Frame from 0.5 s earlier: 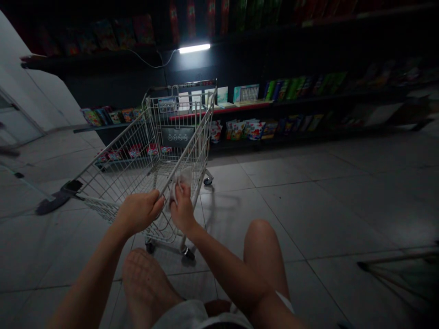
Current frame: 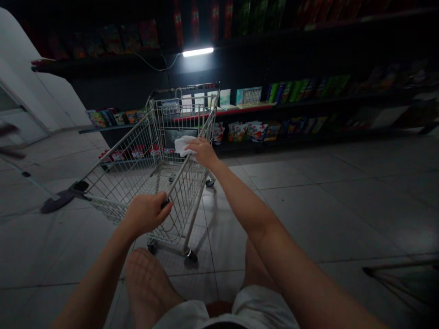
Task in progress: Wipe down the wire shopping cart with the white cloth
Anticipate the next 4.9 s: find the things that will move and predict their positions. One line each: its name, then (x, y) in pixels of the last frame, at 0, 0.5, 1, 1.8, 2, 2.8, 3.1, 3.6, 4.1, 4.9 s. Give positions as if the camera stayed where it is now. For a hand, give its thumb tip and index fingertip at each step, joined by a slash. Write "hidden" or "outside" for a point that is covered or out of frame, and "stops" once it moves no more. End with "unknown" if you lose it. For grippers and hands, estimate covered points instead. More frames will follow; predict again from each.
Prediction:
wire shopping cart: (165, 165) (164, 167) (166, 164) (175, 168) stops
white cloth: (185, 145) (174, 168) (175, 150) (181, 182) (177, 184) (177, 209) (188, 178) (177, 155) (192, 147) (191, 174)
left hand: (171, 204)/(161, 209) (169, 206)/(160, 211) (148, 200)/(140, 208) (155, 186)/(150, 196) (157, 186)/(152, 195) (157, 186)/(152, 194) (158, 187)/(153, 195) (157, 187)/(152, 195) (153, 190)/(147, 200) (156, 178)/(152, 190)
right hand: (190, 154)/(183, 156) (183, 169)/(176, 174) (183, 159)/(173, 157) (178, 201)/(172, 187) (174, 201)/(168, 188) (178, 202)/(180, 188) (181, 197)/(181, 179) (190, 169)/(179, 160) (194, 155)/(183, 154) (191, 191)/(182, 182)

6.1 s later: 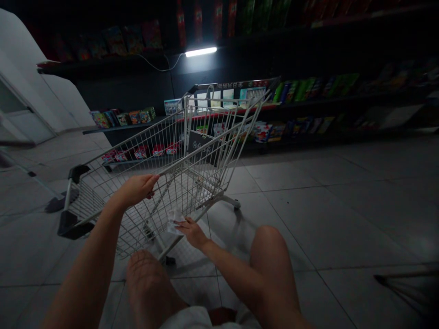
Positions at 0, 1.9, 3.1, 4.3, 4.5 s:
wire shopping cart: (173, 169) (170, 168) (164, 170) (160, 173) (160, 174)
white cloth: hidden hidden (206, 163) (216, 160) (239, 136)
left hand: (159, 175)/(151, 189) (160, 175)/(153, 189) (153, 180)/(146, 193) (177, 164)/(169, 175) (175, 165)/(168, 176)

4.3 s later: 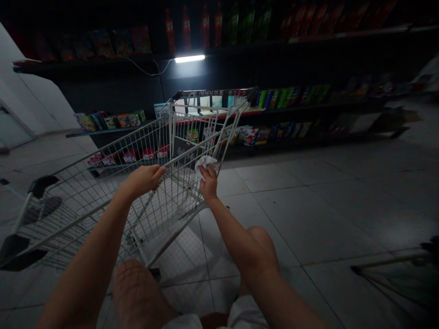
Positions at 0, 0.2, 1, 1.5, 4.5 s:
wire shopping cart: (147, 180) (147, 181) (144, 183) (145, 181) (137, 183)
white cloth: (205, 165) (226, 142) (205, 182) (222, 160) (168, 224)
left hand: (165, 171)/(158, 182) (163, 172)/(156, 183) (156, 177)/(148, 188) (153, 179)/(145, 190) (151, 180)/(145, 190)
right hand: (204, 178)/(200, 165) (227, 157)/(223, 143) (201, 194)/(198, 180) (220, 177)/(218, 163) (169, 217)/(170, 210)

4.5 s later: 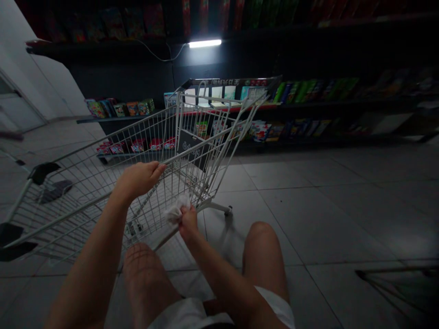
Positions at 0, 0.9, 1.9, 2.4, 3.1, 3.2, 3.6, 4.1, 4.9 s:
wire shopping cart: (151, 168) (147, 172) (146, 179) (136, 180) (129, 179) (126, 182) stops
white cloth: (177, 210) (208, 126) (256, 82) (239, 113) (219, 116) (202, 146) (210, 127) (187, 191) (196, 196)
left hand: (165, 166)/(158, 175) (162, 167)/(155, 178) (141, 179)/(130, 188) (169, 157)/(163, 150) (186, 142)/(176, 149) (184, 144)/(175, 150) (181, 146)/(171, 153) (183, 147)/(172, 154) (184, 151)/(171, 160)
right hand: (179, 204)/(180, 197) (216, 136)/(202, 132) (256, 109)/(247, 91) (238, 139)/(228, 118) (218, 143)/(207, 126) (206, 163)/(193, 158) (213, 148)/(200, 134) (191, 204)/(181, 198) (200, 190)/(194, 180)

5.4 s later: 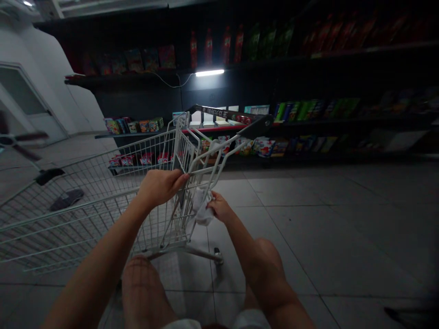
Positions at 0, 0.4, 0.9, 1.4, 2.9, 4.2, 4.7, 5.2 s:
wire shopping cart: (137, 201) (138, 199) (139, 197) (138, 192) (172, 184) hidden (173, 177) (171, 180)
white cloth: (202, 207) (209, 162) (208, 171) (201, 187) (194, 180) (210, 124) (263, 109) (207, 149)
left hand: (187, 176)/(174, 185) (186, 179)/(173, 189) (188, 181)/(174, 191) (180, 188)/(164, 195) (167, 161)/(166, 174) unknown
right hand: (208, 207)/(202, 200) (208, 177)/(206, 172) (210, 180)/(213, 182) (201, 194)/(205, 192) (207, 189)/(204, 182) (231, 144)/(202, 128) (266, 117)/(256, 105) (204, 163)/(193, 150)

